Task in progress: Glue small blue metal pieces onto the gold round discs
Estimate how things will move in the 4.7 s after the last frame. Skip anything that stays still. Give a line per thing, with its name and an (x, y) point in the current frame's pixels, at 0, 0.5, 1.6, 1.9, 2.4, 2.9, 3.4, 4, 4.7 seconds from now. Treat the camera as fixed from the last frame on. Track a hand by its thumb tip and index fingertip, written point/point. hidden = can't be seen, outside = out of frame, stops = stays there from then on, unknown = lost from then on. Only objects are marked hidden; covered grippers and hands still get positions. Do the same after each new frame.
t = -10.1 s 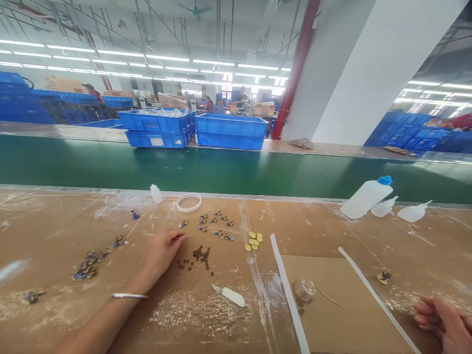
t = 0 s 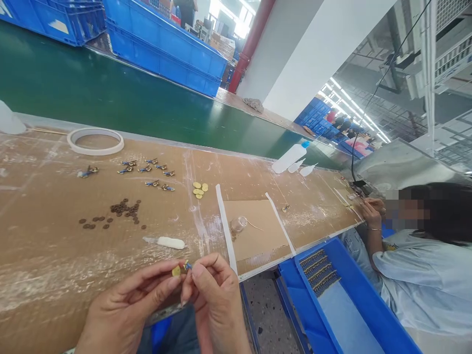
gold round disc: (176, 271) (175, 272) (176, 280) (174, 276) (175, 279) (171, 283) (162, 283) (157, 286) (156, 285)
small blue metal piece: (187, 266) (186, 266) (190, 258) (191, 258) (188, 262) (185, 264) (166, 286) (163, 287) (160, 286)
left hand: (177, 277)/(172, 266) (173, 275)/(169, 265) (176, 283)/(177, 270) (175, 278)/(176, 265) (178, 281)/(176, 272) (173, 283)/(173, 272) (155, 287)/(159, 276) (161, 284)/(162, 274) (161, 282)/(160, 272)
right hand: (196, 262)/(197, 273) (197, 263)/(197, 271) (197, 257)/(198, 259) (197, 253)/(198, 259) (194, 257)/(198, 262) (189, 260)/(195, 262) (170, 281)/(178, 285) (162, 281)/(176, 288) (157, 291)/(174, 287)

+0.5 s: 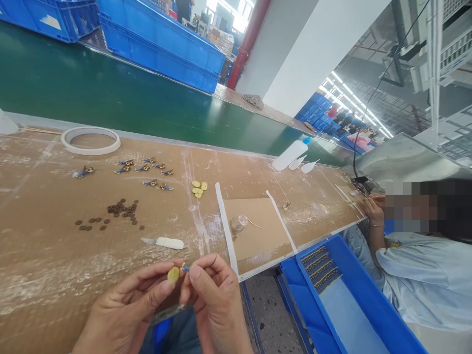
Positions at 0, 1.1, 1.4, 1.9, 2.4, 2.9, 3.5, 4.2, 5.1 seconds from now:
gold round disc: (173, 274) (175, 282) (172, 278) (173, 282) (169, 286) (160, 286) (155, 290) (154, 289) (155, 293)
small blue metal piece: (184, 268) (188, 260) (189, 260) (186, 264) (182, 267) (163, 290) (160, 291) stops
left hand: (171, 278)/(168, 266) (175, 285)/(176, 271) (173, 280)/(175, 267) (177, 284)/(175, 274) (170, 287)/(172, 274) (153, 290)/(157, 278) (158, 288)/(160, 276) (158, 286)/(158, 274) (159, 291)/(159, 282)
right hand: (195, 265)/(196, 273) (195, 259)/(197, 260) (195, 255)/(197, 260) (192, 259)/(196, 264) (186, 263)/(193, 264) (167, 285)/(175, 288) (158, 285)/(174, 291) (153, 296)/(171, 290) (154, 304)/(171, 292)

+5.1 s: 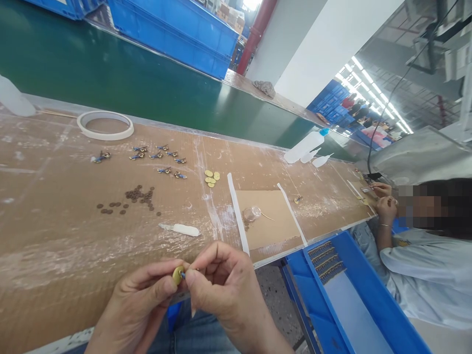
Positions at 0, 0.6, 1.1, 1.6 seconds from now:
right hand: (181, 286)/(195, 275) (171, 293)/(195, 277) (185, 285)/(185, 285) (187, 281)/(176, 288)

